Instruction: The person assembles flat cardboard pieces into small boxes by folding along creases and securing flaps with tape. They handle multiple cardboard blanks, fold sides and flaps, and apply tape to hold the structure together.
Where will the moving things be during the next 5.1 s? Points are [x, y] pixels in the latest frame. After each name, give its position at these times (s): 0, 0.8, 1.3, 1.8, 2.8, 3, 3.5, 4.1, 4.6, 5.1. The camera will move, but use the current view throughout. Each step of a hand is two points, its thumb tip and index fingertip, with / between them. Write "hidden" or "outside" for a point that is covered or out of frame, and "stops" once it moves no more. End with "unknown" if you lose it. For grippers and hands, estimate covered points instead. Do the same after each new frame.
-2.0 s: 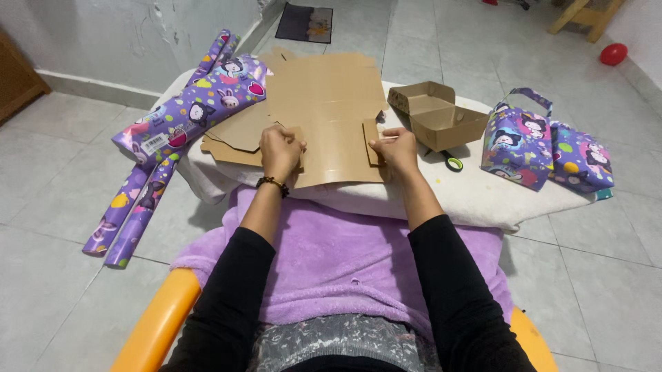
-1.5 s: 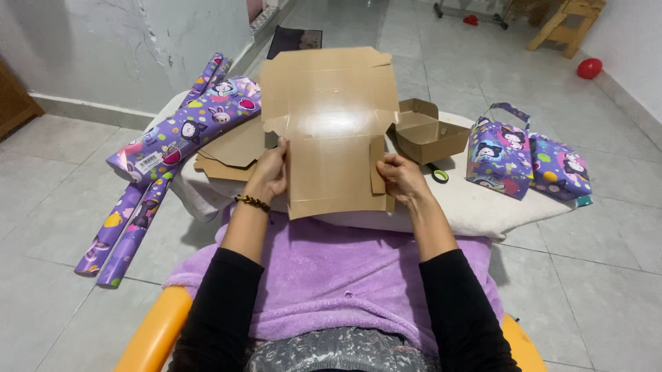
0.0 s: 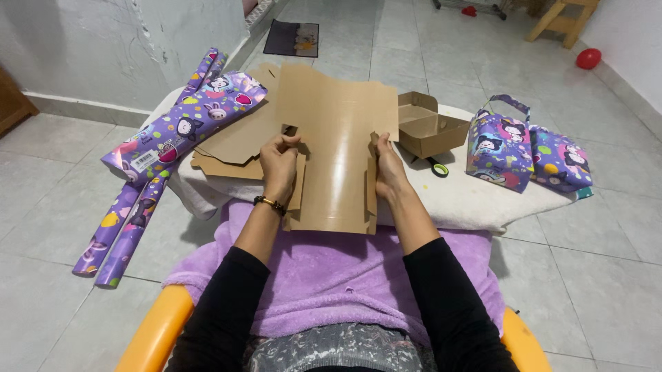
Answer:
brown cardboard box blank: [333, 148] [333, 154] [335, 168] [325, 169] [336, 183] [340, 191] [344, 195] [346, 195] [348, 197] [353, 186]
left hand: [295, 148]/[300, 138] [291, 139]/[292, 144] [285, 124]/[287, 123] [282, 136]/[275, 122] [294, 117]/[268, 108] [338, 100]/[331, 77] [358, 94]/[356, 89] [360, 91]/[356, 92] [376, 94]/[370, 96] [289, 59]/[300, 69]
right hand: [385, 135]/[370, 141] [374, 143]/[359, 148] [372, 146]/[365, 158] [393, 112]/[360, 120] [375, 142]/[368, 121] [368, 145]/[357, 122] [367, 124]/[352, 126] [387, 111]/[369, 104] [387, 103]/[367, 104] [402, 110]/[397, 110]

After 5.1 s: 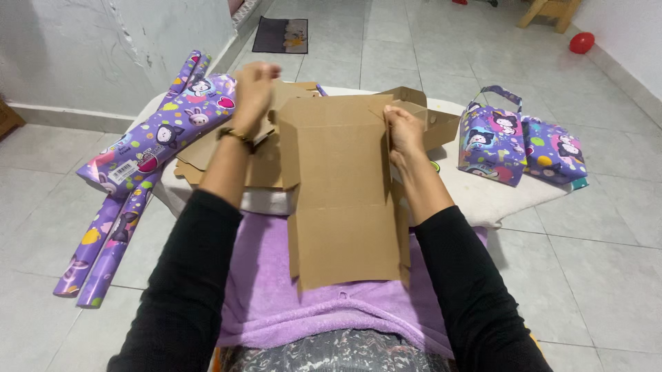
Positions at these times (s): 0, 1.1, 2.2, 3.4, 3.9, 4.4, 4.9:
brown cardboard box blank: [341, 188] [329, 187] [321, 89] [288, 125] [292, 121] [299, 123] [302, 118]
left hand: [268, 61]/[281, 70] [277, 95]/[306, 111] [376, 131]/[379, 74] [264, 178]/[262, 171] [268, 156]/[262, 152] [279, 167]/[281, 139] [276, 148]/[267, 125]
right hand: [387, 108]/[382, 108] [383, 114]/[375, 117] [410, 102]/[403, 90] [316, 172]/[311, 164] [321, 155]/[321, 152] [319, 152]/[316, 149] [324, 162]/[317, 141]

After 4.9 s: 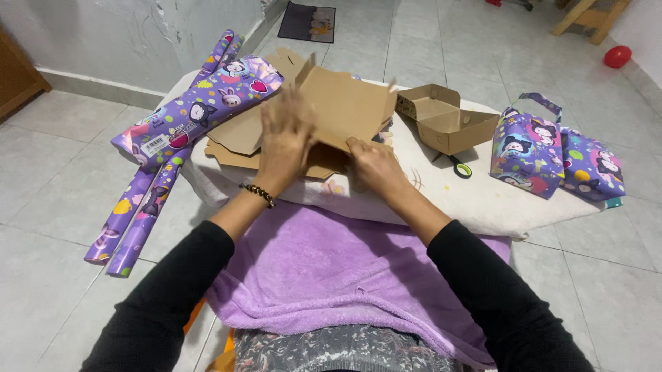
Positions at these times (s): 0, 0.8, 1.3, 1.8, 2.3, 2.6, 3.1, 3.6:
brown cardboard box blank: [339, 112] [319, 126] [330, 120] [360, 90] [351, 98] [352, 101] [346, 108] [355, 116]
left hand: [311, 139]/[305, 115] [282, 120]/[306, 122] [279, 105]/[295, 112] [338, 90]/[319, 58] [335, 151]/[337, 142] [339, 144]/[340, 137] [337, 145]/[332, 137] [325, 133]/[284, 115]
right hand: [357, 159]/[352, 137] [332, 140]/[320, 145] [376, 106]/[382, 100] [386, 129]/[388, 115] [381, 152]/[398, 130] [372, 154]/[374, 144] [377, 156]/[373, 153] [357, 156]/[355, 156]

